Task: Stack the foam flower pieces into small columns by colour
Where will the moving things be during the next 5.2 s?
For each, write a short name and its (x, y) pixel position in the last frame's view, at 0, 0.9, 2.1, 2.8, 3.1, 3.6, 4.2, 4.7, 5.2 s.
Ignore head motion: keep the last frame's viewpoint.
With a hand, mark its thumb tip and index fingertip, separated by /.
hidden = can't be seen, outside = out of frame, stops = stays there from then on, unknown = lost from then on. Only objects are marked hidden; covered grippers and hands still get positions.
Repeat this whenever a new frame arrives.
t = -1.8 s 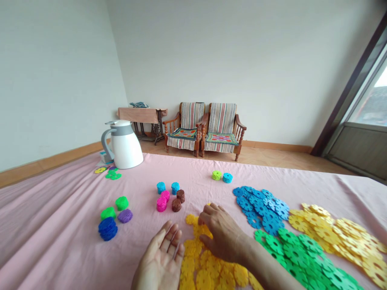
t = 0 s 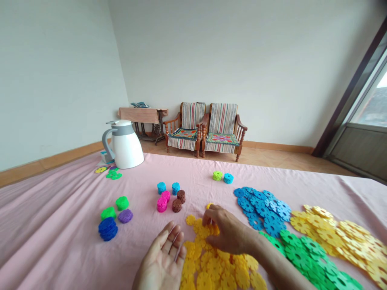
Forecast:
yellow flower piece: (213, 229) (211, 207) (209, 206) (209, 206) hidden hidden hidden hidden hidden
yellow flower piece: hidden hidden (210, 230) (210, 230) (208, 214) (209, 206) (209, 206) hidden hidden
yellow flower piece: hidden hidden hidden hidden hidden hidden (217, 229) (210, 208) (209, 206)
right hand: (214, 239)/(205, 228) (216, 211)/(213, 200) (214, 236)/(208, 229) (213, 240)/(208, 229) (211, 221)/(210, 216) (213, 210)/(213, 207) (216, 240)/(209, 226) (214, 214)/(213, 210) (215, 209)/(214, 207)

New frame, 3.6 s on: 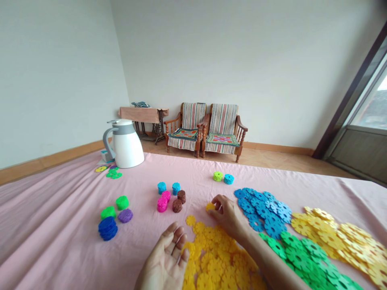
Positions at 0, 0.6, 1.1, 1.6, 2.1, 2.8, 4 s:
yellow flower piece: hidden (218, 230) (211, 208) (210, 207) (210, 207) hidden hidden
yellow flower piece: hidden hidden hidden hidden (221, 228) (210, 207) (209, 205)
right hand: (214, 210)/(213, 207) (217, 241)/(209, 227) (215, 215)/(213, 211) (216, 210)/(214, 207) (221, 238)/(214, 228) (213, 210)/(212, 207) (220, 217)/(216, 211)

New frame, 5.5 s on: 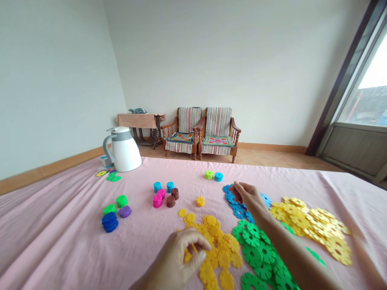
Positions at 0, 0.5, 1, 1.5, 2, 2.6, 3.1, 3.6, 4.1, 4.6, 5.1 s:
yellow flower piece: (194, 249) (201, 199) (201, 198) (202, 199) (202, 199) (202, 199) (202, 199) hidden hidden hidden hidden
yellow flower piece: hidden hidden hidden hidden hidden (192, 216) (192, 216) (201, 196) (201, 199) (201, 199) hidden
yellow flower piece: (182, 213) (182, 213) (182, 213) (182, 213) (182, 213) (182, 213) (182, 213) (182, 213) (182, 213) (185, 212) (200, 194)
left hand: (206, 252)/(213, 252) (200, 202)/(202, 197) (203, 205)/(207, 197) (204, 205)/(209, 195) (205, 204)/(210, 198) (196, 207)/(198, 203) (187, 220)/(195, 218) (200, 200)/(204, 196) (188, 206)/(191, 205) (183, 216)/(184, 211) (196, 199)/(201, 195)
right hand: (235, 180)/(232, 189) (270, 195)/(268, 201) (266, 199)/(269, 209) (265, 199)/(269, 210) (265, 199)/(268, 211) (266, 200)/(267, 210) (267, 200)/(267, 209) (265, 201)/(269, 213) stops

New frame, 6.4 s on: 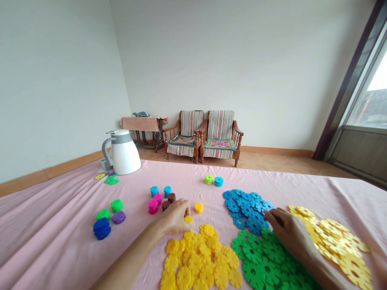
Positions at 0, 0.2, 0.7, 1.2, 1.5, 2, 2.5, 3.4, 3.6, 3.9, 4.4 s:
yellow flower piece: (189, 219) (192, 210) (198, 202) (199, 206) (199, 206) (199, 206) hidden hidden hidden hidden hidden
yellow flower piece: hidden hidden hidden (189, 232) (189, 232) (191, 230) (198, 203) (199, 205) (199, 205) hidden hidden
yellow flower piece: hidden hidden hidden hidden hidden hidden (209, 229) (210, 230) (211, 230) (201, 207) (199, 204)
left hand: (187, 224)/(189, 217) (190, 217)/(192, 209) (198, 206)/(201, 200) (196, 208)/(195, 205) (180, 233)/(192, 230) (185, 235)/(193, 228) (195, 208)/(195, 202) (206, 235)/(214, 234) (207, 237)/(212, 236) (199, 214)/(203, 207) (197, 209)/(199, 203)

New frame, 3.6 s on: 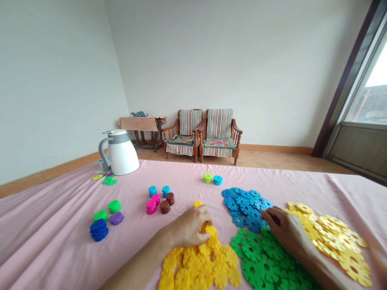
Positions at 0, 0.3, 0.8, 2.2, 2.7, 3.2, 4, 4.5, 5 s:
yellow flower piece: (210, 230) (199, 206) (198, 203) (198, 203) hidden hidden hidden hidden hidden
yellow flower piece: hidden hidden (207, 231) (207, 230) (198, 203) (198, 203) (197, 203) hidden hidden
yellow flower piece: hidden (203, 227) (203, 227) (203, 227) (203, 227) (203, 227) (203, 227) (197, 203) (197, 202)
left hand: (206, 236)/(211, 235) (197, 213)/(202, 207) (196, 208)/(198, 202) (204, 236)/(209, 233) (197, 210)/(203, 203) (195, 207)/(200, 203) (200, 232)/(206, 231) (193, 211)/(199, 204) (193, 207)/(198, 202)

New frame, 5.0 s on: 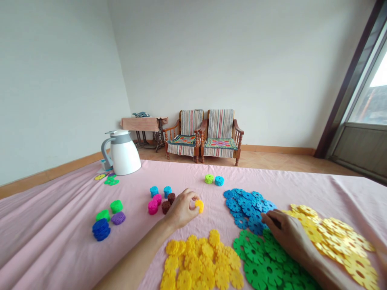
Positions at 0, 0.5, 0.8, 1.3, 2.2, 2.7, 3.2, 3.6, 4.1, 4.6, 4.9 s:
yellow flower piece: (213, 238) (213, 238) (214, 237) (212, 236) (199, 203) (199, 203) (199, 203) hidden hidden hidden hidden
yellow flower piece: hidden hidden hidden hidden (216, 237) (216, 237) (214, 234) (201, 209) (199, 202) stops
left hand: (195, 208)/(200, 202) (207, 242)/(219, 233) (210, 247)/(222, 239) (210, 245)/(213, 238) (196, 207)/(201, 201) (209, 232)/(219, 226) (210, 242)/(216, 240) (199, 217)/(206, 212) (197, 207)/(200, 203) (192, 222)/(196, 221) (165, 250)/(176, 240)

